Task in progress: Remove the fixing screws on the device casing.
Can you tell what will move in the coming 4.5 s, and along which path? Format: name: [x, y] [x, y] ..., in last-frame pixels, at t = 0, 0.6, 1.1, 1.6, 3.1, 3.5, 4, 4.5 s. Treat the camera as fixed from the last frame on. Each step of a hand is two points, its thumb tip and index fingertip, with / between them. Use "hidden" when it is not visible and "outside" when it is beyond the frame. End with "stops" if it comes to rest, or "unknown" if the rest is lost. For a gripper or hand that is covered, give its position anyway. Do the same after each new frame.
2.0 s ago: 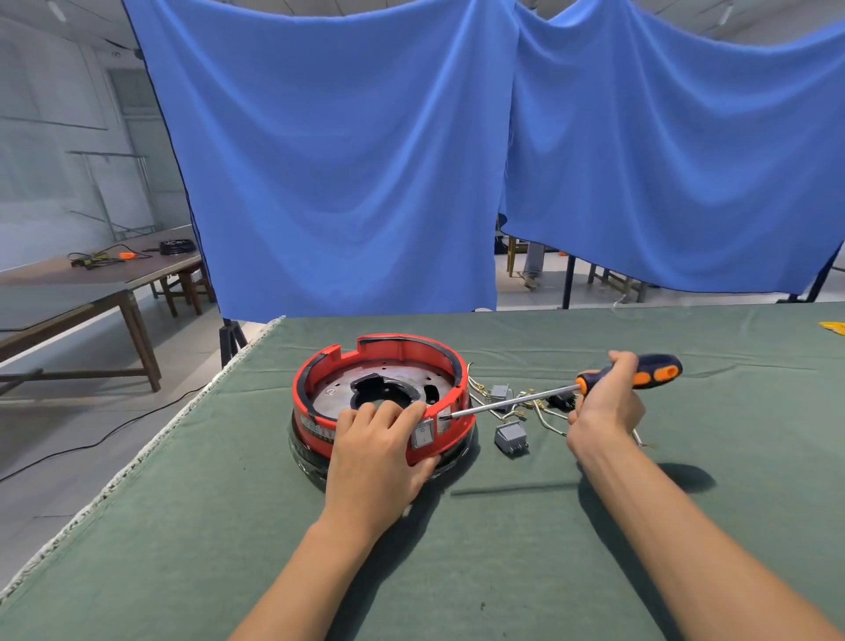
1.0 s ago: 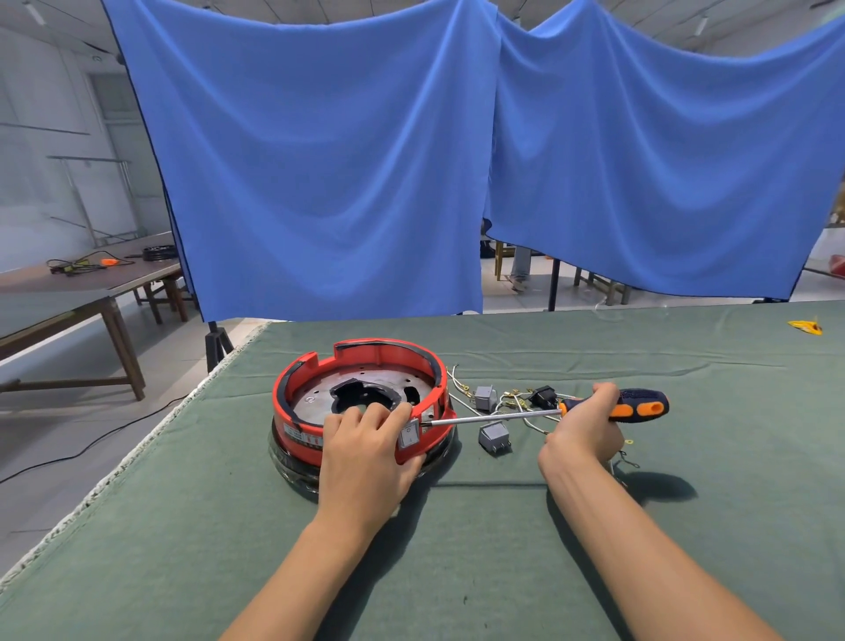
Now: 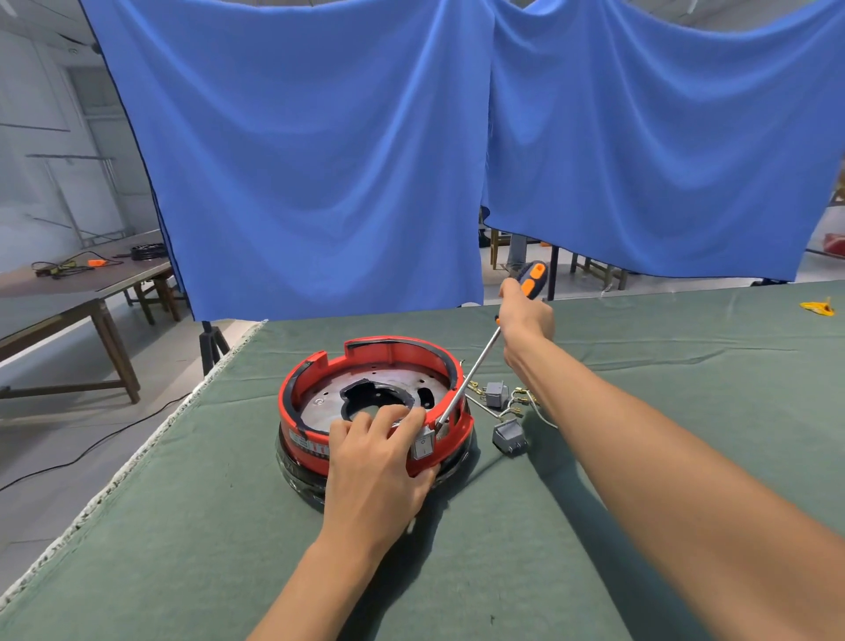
orange and dark blue screwdriver: [502, 325] [566, 359] [532, 346] [491, 341] [581, 397] [576, 401] [547, 378] [507, 359]
left hand: [426, 481]/[417, 419] [428, 479]/[416, 419] [430, 486]/[420, 422] [434, 482]/[424, 425] [432, 472]/[416, 410] [432, 463]/[419, 410] [428, 469]/[421, 415] [434, 474]/[429, 418]
right hand: [504, 287]/[503, 307] [588, 326]/[570, 344] [544, 307]/[533, 328] [487, 304]/[487, 323] [611, 367]/[595, 382] [605, 371]/[586, 382] [563, 349]/[551, 366] [505, 323]/[507, 342]

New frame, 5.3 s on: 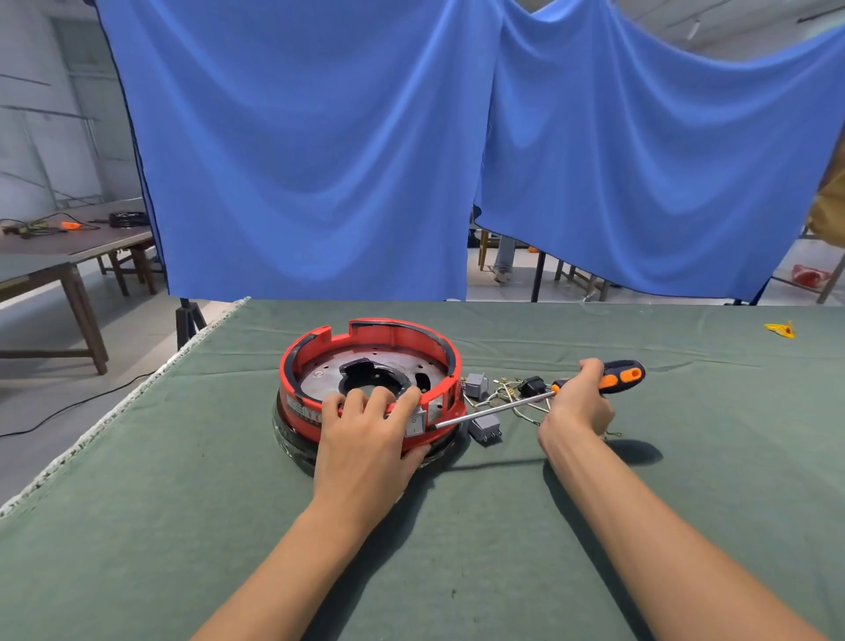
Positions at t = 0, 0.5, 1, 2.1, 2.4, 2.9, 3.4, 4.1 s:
orange and dark blue screwdriver: [556, 391] [548, 391] [510, 378] [547, 392] [533, 392] [552, 391] [557, 391] [569, 390]
round red and black device casing: [371, 393] [369, 393] [370, 392] [370, 396] [369, 395] [370, 394] [376, 398] [390, 397]
small gray socket module: [415, 423] [415, 423] [415, 423] [415, 423] [419, 422] [422, 418] [426, 425] [439, 402]
left hand: [415, 450]/[405, 397] [416, 449]/[409, 397] [418, 449]/[411, 395] [418, 445]/[410, 396] [419, 449]/[411, 395] [435, 424]/[412, 388] [446, 426]/[428, 390] [464, 400]/[440, 380]
right hand: [585, 360]/[565, 377] [577, 365]/[559, 381] [525, 347]/[515, 365] [567, 364]/[559, 381] [551, 364]/[543, 381] [569, 363]/[566, 381] [576, 354]/[565, 377] [561, 335]/[582, 354]

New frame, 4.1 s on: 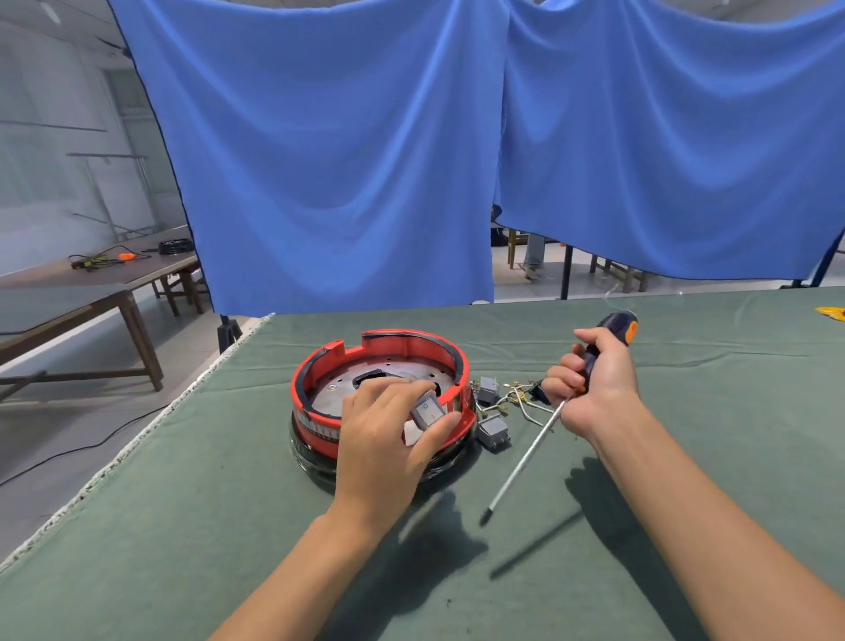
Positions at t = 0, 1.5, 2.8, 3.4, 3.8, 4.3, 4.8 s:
orange and dark blue screwdriver: [572, 393] [520, 390] [561, 355] [566, 379] [568, 399] [564, 414] [567, 433]
round red and black device casing: [383, 407] [376, 402] [366, 398] stops
small gray socket module: [428, 411] hidden [522, 408] stops
left hand: [455, 408]/[434, 388] [373, 425]/[376, 416] [419, 430]/[412, 397] [422, 432]/[415, 395] [430, 429]/[421, 393] [432, 421]/[420, 393] [429, 419]/[418, 392]
right hand: [563, 336]/[583, 355] [510, 407]/[533, 407] [569, 323]/[582, 340] [576, 356]/[571, 369] [584, 376]/[574, 392] [577, 398]/[571, 409] [581, 419]/[577, 431]

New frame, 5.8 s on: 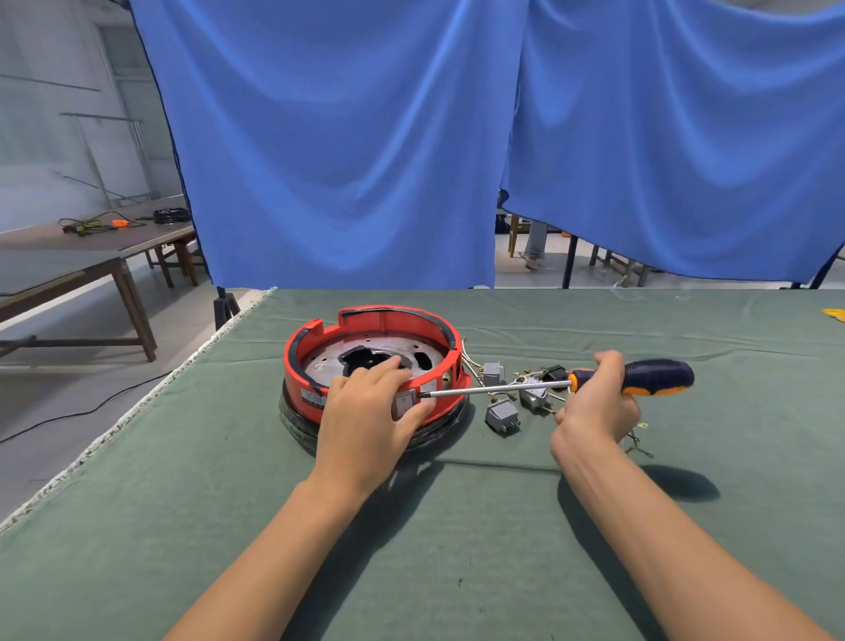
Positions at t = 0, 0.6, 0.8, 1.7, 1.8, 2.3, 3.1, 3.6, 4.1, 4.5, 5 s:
orange and dark blue screwdriver: [573, 382] [579, 409] [578, 413] [562, 368] [558, 353] [520, 296] [509, 289] [471, 282] [407, 232] [404, 241] [480, 285]
round red and black device casing: [374, 377] [362, 381] [356, 382] [353, 383] [353, 383] [358, 384] [353, 383] stops
left hand: [429, 405]/[410, 376] [410, 417]/[400, 379] [414, 412]/[397, 380] [420, 406]/[403, 376] [420, 407]/[403, 376] [421, 408]/[399, 386] [420, 407]/[402, 387] stops
right hand: [593, 356]/[580, 373] [605, 388]/[590, 410] [604, 394]/[596, 415] [581, 349]/[567, 360] [575, 330]/[565, 343] [528, 255]/[528, 291] [514, 247]/[519, 285] [465, 232]/[499, 270] [391, 194]/[415, 212] [387, 201]/[421, 220] [474, 237]/[501, 277]

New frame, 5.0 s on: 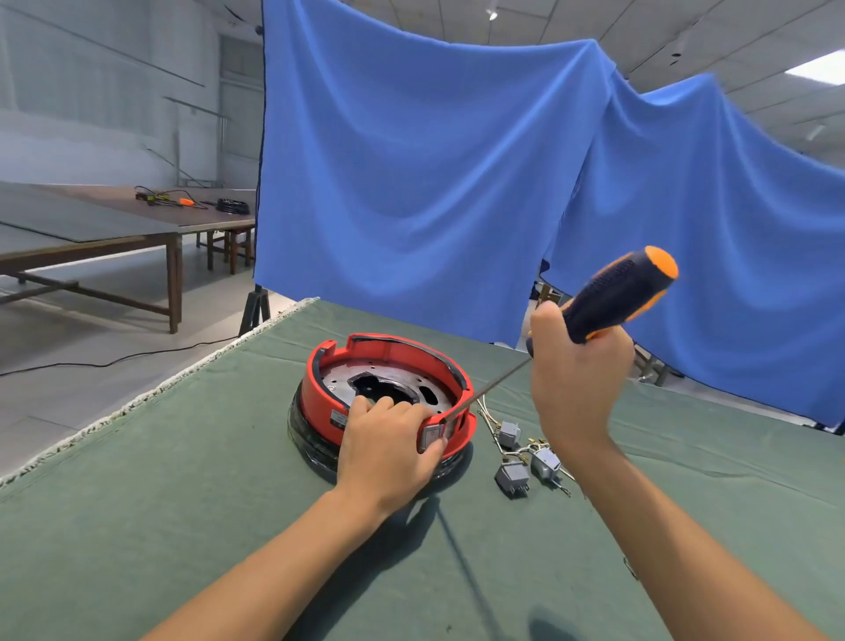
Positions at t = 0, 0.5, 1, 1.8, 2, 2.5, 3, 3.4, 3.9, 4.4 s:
orange and dark blue screwdriver: [535, 352] [498, 292] [475, 286] [478, 300] [446, 289] [405, 293] [596, 383] [600, 410] [586, 428] [587, 438]
left hand: [442, 441]/[429, 425] [443, 447]/[430, 425] [443, 450]/[428, 415] [440, 441]/[425, 420] [440, 435]/[424, 418] [437, 440]/[415, 422] [439, 465]/[428, 433] [443, 447]/[431, 424] [439, 447]/[426, 425] [434, 450]/[423, 423]
right hand: [542, 310]/[554, 349] [494, 257]/[506, 286] [469, 252]/[493, 268] [479, 258]/[490, 286] [436, 242]/[449, 271] [384, 253]/[415, 270] [617, 350]/[600, 370] [625, 386]/[605, 400] [611, 406]/[590, 420] [613, 418]/[594, 431]

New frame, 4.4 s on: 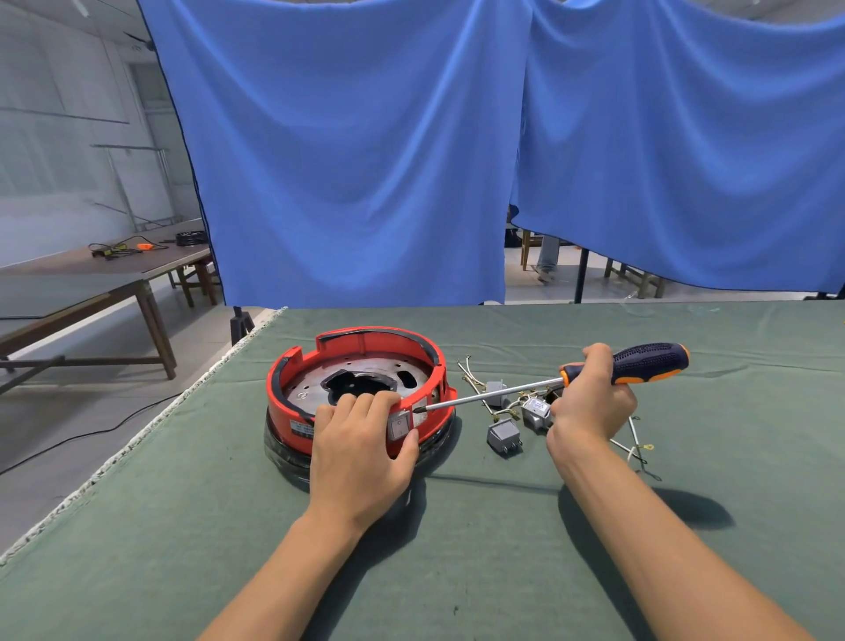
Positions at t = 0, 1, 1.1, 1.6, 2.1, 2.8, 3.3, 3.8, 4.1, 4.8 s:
orange and dark blue screwdriver: [565, 378] [539, 361] [526, 347] [522, 333] [561, 384] [495, 315] [541, 355] [549, 379] [557, 383] [540, 381]
left hand: [412, 433]/[396, 409] [418, 433]/[403, 416] [421, 432]/[405, 418] [421, 439]/[406, 413] [426, 446]/[407, 410] [425, 460]/[405, 415] stops
right hand: [586, 351]/[570, 369] [550, 335]/[541, 352] [534, 317]/[527, 336] [525, 302]/[522, 319] [580, 356]/[567, 374] [497, 273]/[495, 294] [559, 320]/[544, 340] [567, 349]/[558, 366] [575, 355]/[566, 369] [554, 351]/[546, 367]

